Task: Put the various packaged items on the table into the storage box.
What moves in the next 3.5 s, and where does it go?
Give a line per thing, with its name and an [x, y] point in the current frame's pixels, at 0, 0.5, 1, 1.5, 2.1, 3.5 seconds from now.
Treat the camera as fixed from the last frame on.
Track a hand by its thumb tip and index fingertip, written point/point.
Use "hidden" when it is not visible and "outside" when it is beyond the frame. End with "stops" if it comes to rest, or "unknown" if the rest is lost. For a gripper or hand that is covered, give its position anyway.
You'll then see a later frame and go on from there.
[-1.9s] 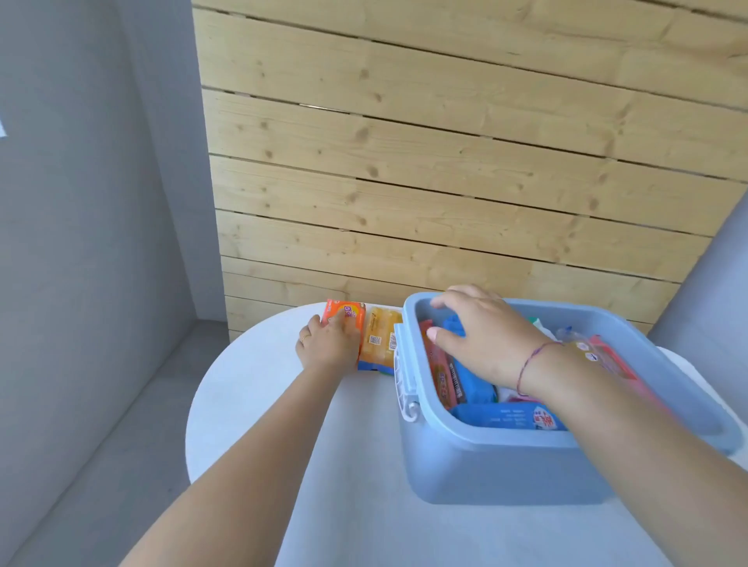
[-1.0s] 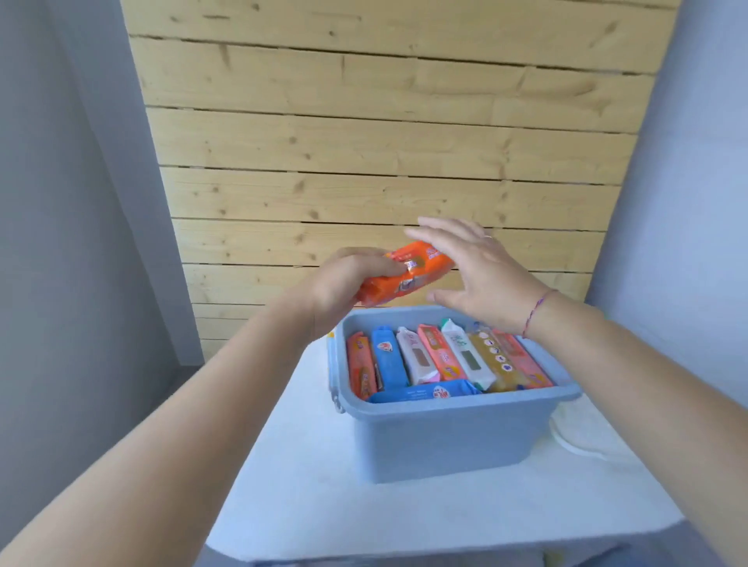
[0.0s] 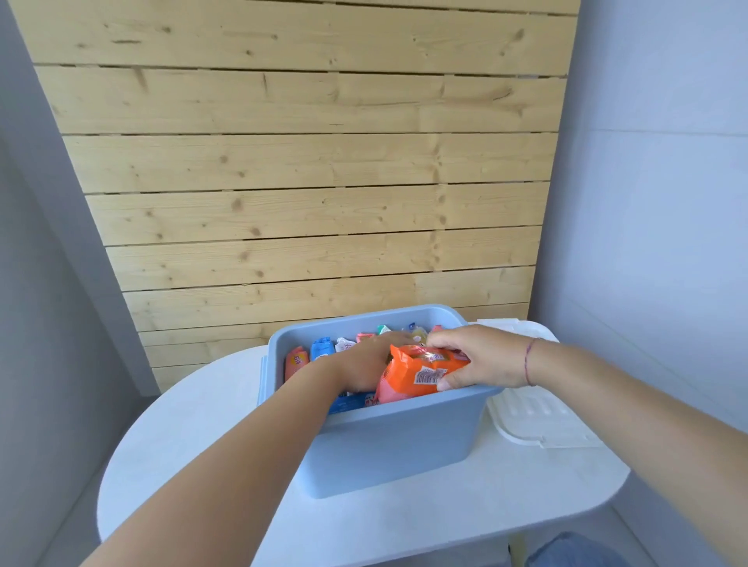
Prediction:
orange wipes packet: [421, 373] [438, 372] [434, 374] [439, 343] [445, 364] [438, 393]
left hand: [414, 372]/[429, 353] [405, 393]/[429, 369] [395, 380]/[408, 368] [472, 372]/[476, 352] [417, 396]/[412, 336] [441, 411]/[452, 395]
right hand: [431, 388]/[430, 369] [449, 379]/[438, 359] [441, 389]/[440, 370] [444, 352]/[426, 332] [452, 380]/[436, 363] [455, 386]/[460, 404]

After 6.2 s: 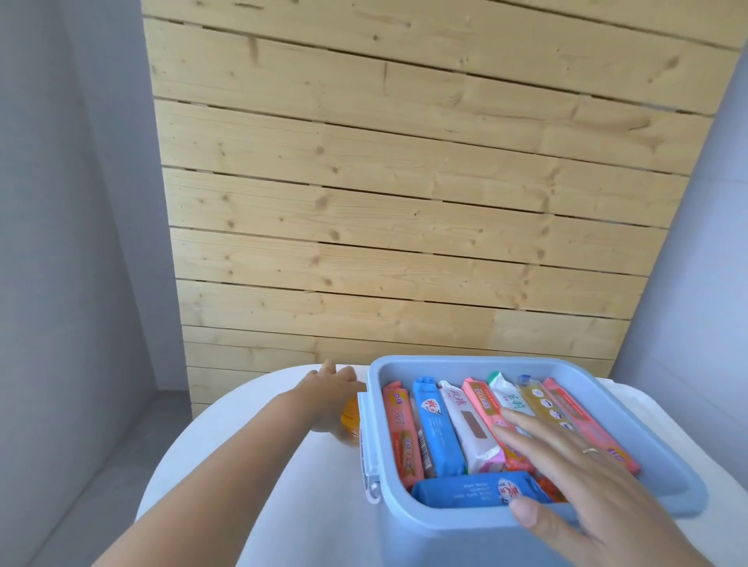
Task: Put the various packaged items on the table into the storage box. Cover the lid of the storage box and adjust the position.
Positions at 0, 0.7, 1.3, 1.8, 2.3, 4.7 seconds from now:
yellow packet with barcode: hidden [511, 320] [570, 430] [571, 428] [570, 427] hidden
white storage box lid: [643, 412] [643, 412] [643, 412] [643, 412] [686, 318] [481, 410]

